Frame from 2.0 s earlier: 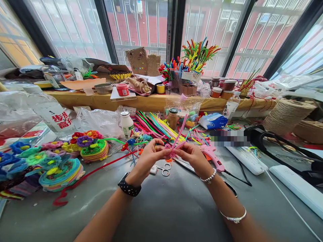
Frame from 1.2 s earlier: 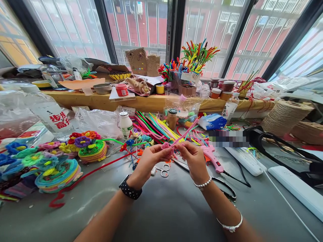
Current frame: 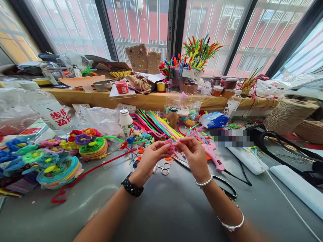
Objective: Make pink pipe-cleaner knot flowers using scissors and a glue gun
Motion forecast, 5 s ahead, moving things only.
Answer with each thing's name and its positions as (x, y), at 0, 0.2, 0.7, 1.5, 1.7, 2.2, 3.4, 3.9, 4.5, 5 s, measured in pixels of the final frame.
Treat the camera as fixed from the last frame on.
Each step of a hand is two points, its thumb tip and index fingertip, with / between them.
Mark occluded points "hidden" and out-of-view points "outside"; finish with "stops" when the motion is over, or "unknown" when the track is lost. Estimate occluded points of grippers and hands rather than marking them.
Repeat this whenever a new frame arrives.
pink pipe-cleaner knot flower: (171, 145) (170, 144) (170, 145) (170, 146) (170, 146) (171, 148) (172, 148) (171, 149) (171, 149) (175, 150)
left hand: (171, 146)/(172, 145) (170, 145)/(170, 147) (170, 145)/(170, 146) (168, 146)/(169, 148) (169, 146)/(171, 145) (171, 147)/(171, 149) (170, 148)/(171, 148) (170, 148)/(171, 148) (173, 149)/(171, 150) (172, 154)/(178, 152)
right hand: (180, 144)/(181, 143) (179, 146)/(178, 145) (177, 151)/(169, 147) (177, 148)/(172, 146) (178, 149)/(172, 146) (177, 150)/(169, 147) (180, 143)/(178, 147) (178, 150)/(174, 147) (177, 148)/(176, 149) (176, 149)/(183, 156)

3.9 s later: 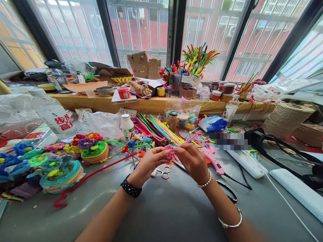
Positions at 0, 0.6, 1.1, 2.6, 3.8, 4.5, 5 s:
left hand: (170, 151)/(172, 152) (173, 152)/(171, 153) (172, 157)/(178, 155) (169, 158)/(175, 153) (171, 153)/(170, 154) stops
right hand: (178, 153)/(174, 151) (177, 152)/(176, 153) (176, 153)/(183, 160) (177, 154)/(181, 159) (176, 154)/(172, 154) (175, 152)/(175, 152) (175, 150)/(175, 155)

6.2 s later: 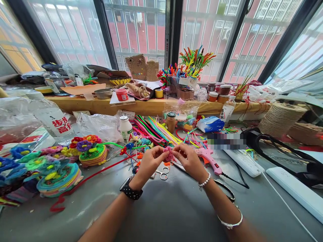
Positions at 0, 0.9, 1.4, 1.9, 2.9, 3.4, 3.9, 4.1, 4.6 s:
pink pipe-cleaner knot flower: (169, 153) (170, 152) (170, 149) (170, 154) (171, 155) (170, 153) (175, 161) (173, 157) (174, 166)
left hand: (171, 152)/(169, 155) (170, 152)/(169, 154) (168, 149)/(171, 149) (172, 152)/(173, 153) (171, 152)/(174, 158) (172, 152)/(171, 156) (177, 161)/(176, 168) (175, 157)/(173, 164) (178, 169)/(178, 173)
right hand: (173, 152)/(173, 156) (178, 149)/(178, 148) (171, 156)/(174, 162) (175, 150)/(175, 158) (174, 151)/(177, 161) (174, 150)/(171, 158) (173, 154)/(178, 165) (174, 149)/(175, 161) (172, 161)/(179, 170)

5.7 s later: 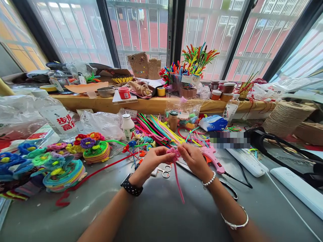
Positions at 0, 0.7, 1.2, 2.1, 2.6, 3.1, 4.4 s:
left hand: (175, 155)/(174, 157) (171, 154)/(170, 154) (176, 153)/(174, 150) (174, 151)/(173, 153) (177, 157)/(174, 160) (175, 154)/(173, 161) (173, 158)/(174, 164)
right hand: (179, 147)/(181, 158) (181, 146)/(182, 155) (178, 148)/(176, 153) (178, 150)/(175, 154) (177, 149)/(176, 155) (176, 151)/(177, 158) (172, 153)/(176, 162)

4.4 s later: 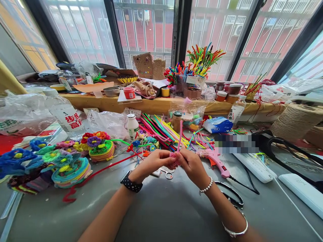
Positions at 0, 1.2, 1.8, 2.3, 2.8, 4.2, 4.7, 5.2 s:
left hand: (177, 159)/(178, 165) (177, 160)/(178, 165) (179, 160)/(180, 164) (179, 162)/(180, 165) (181, 166)/(178, 168) (180, 163)/(178, 165) (179, 159)/(178, 163) (176, 152)/(175, 154)
right hand: (176, 154)/(180, 164) (178, 153)/(181, 164) (178, 154)/(181, 163) (179, 157)/(183, 165) (177, 160)/(181, 169) (177, 152)/(177, 160) (179, 153)/(180, 160) (179, 149)/(181, 155)

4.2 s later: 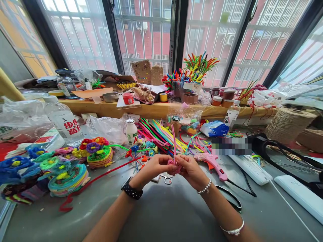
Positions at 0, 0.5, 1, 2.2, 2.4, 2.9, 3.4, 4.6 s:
left hand: (179, 168)/(177, 170) (178, 163)/(176, 167) (175, 157)/(174, 158) (175, 159)/(173, 157) (175, 159)/(173, 158) (175, 159)/(174, 158) (179, 164)/(173, 166) (168, 149)/(169, 152)

